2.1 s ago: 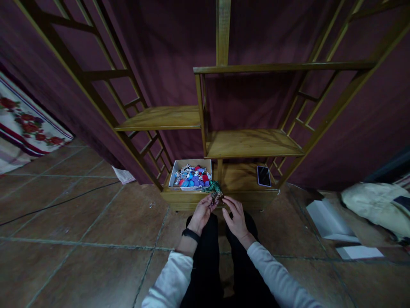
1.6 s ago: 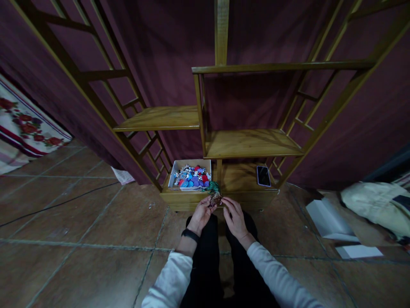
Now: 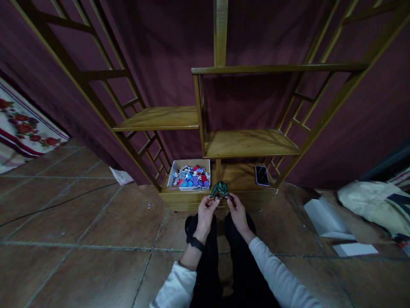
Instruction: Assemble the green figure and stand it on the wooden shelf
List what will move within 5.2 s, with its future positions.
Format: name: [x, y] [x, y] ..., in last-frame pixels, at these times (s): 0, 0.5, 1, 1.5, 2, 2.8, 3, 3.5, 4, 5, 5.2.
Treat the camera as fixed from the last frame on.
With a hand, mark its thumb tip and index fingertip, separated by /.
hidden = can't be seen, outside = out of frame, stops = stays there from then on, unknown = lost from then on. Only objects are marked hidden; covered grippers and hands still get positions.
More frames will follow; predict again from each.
green action figure: [220, 190] [224, 191] [226, 191] [226, 191] [227, 191] [224, 191] [222, 191] [219, 190] [220, 186] [247, 146] [250, 140]
left hand: [219, 202]/[215, 199] [221, 203]/[216, 200] [224, 203]/[219, 199] [227, 203]/[220, 196] [228, 203]/[220, 193] [222, 202]/[219, 200] [219, 201]/[219, 200] [216, 199]/[215, 193] [220, 196]/[215, 188] [246, 155]/[241, 150] [249, 148]/[244, 144]
right hand: [230, 201]/[229, 194] [230, 201]/[230, 195] [228, 201]/[228, 196] [229, 200]/[228, 194] [229, 200]/[228, 193] [229, 201]/[230, 195] [229, 201]/[230, 196] [228, 204]/[229, 197] [230, 201]/[231, 194] [257, 158]/[257, 154] [259, 151]/[260, 147]

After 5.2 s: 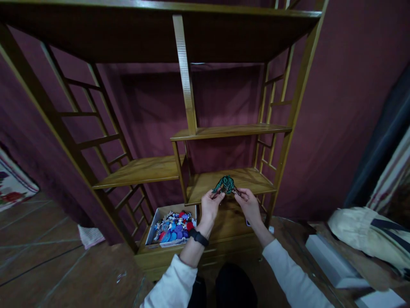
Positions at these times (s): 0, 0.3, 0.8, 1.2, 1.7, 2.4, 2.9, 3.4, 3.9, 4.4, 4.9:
green action figure: [226, 186] [227, 178] [239, 169] [259, 115] [251, 94] [251, 103] [253, 104] [262, 98] [278, 94] [284, 101] [285, 115]
left hand: [226, 194]/[222, 190] [228, 186]/[224, 183] [240, 179]/[235, 176] [257, 130]/[250, 125] [251, 102]/[245, 100] [252, 111]/[246, 108] [251, 113]/[246, 110] [257, 108]/[251, 103] [266, 106]/[264, 102] [269, 114]/[271, 111] [266, 128]/[268, 126]
right hand: [236, 195]/[237, 191] [236, 187]/[238, 183] [249, 180]/[250, 176] [271, 134]/[271, 130] [259, 107]/[263, 104] [257, 117]/[260, 113] [257, 118]/[259, 114] [258, 111]/[260, 108] [269, 105]/[270, 98] [277, 109]/[276, 103] [275, 121]/[275, 116]

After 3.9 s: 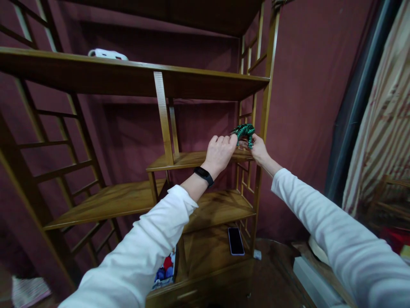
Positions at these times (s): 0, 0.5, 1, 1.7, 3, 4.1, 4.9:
green action figure: [244, 134] [248, 142] [249, 155] [217, 164] [196, 187] [154, 216] [169, 239]
left hand: [234, 145]/[234, 141] [236, 153]/[238, 149] [233, 167]/[235, 163] [215, 181]/[208, 179] [197, 216]/[190, 217] [146, 236]/[149, 233] [160, 261]/[159, 252]
right hand: [239, 142]/[240, 135] [244, 147]/[244, 141] [242, 159]/[243, 153] [224, 179]/[226, 173] [192, 194]/[187, 190] [169, 235]/[176, 222] [181, 256]/[187, 243]

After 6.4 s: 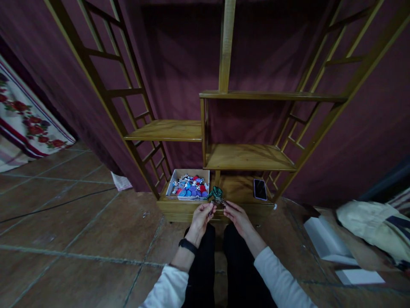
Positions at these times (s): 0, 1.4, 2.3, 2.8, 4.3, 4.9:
green action figure: [216, 196] [220, 200] [217, 205] [217, 204] [216, 198] [217, 198]
left hand: [213, 205]/[212, 207] [215, 212]/[214, 209] [212, 205]/[212, 200] [212, 204]/[213, 198] [216, 209]/[215, 204] [216, 210]/[215, 204]

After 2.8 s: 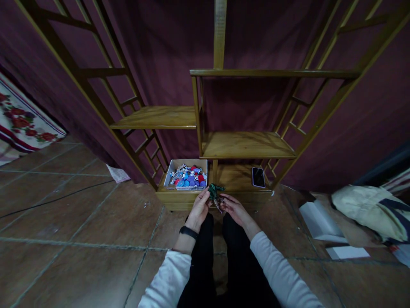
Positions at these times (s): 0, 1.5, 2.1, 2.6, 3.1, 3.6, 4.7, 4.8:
green action figure: [215, 193] [214, 187] [215, 187] [219, 188] [219, 188] [223, 192] stops
left hand: [210, 193]/[210, 188] [214, 198]/[213, 194] [214, 199]/[213, 193] [218, 201]/[215, 193] [217, 202]/[217, 193] [218, 203]/[217, 201] stops

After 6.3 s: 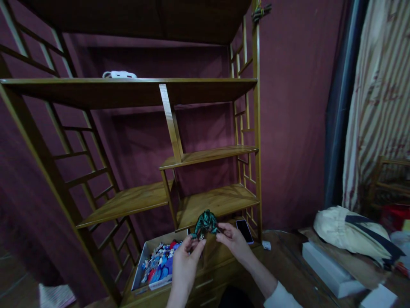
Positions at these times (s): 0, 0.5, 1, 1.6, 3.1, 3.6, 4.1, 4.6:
green action figure: [207, 223] [228, 133] [225, 133] [224, 138] stops
left hand: [206, 241]/[201, 240] [230, 142]/[221, 141] [228, 139]/[221, 136] [225, 145]/[219, 142] [223, 149]/[219, 144] [222, 150]/[217, 145] [228, 192]/[235, 186] [208, 282]/[217, 277]
right hand: [217, 236]/[216, 226] [238, 143]/[239, 141] [233, 141]/[234, 138] [231, 147]/[232, 144] [233, 148]/[233, 146] [233, 147]/[233, 145] [237, 140]/[235, 139] [233, 145]/[234, 144]

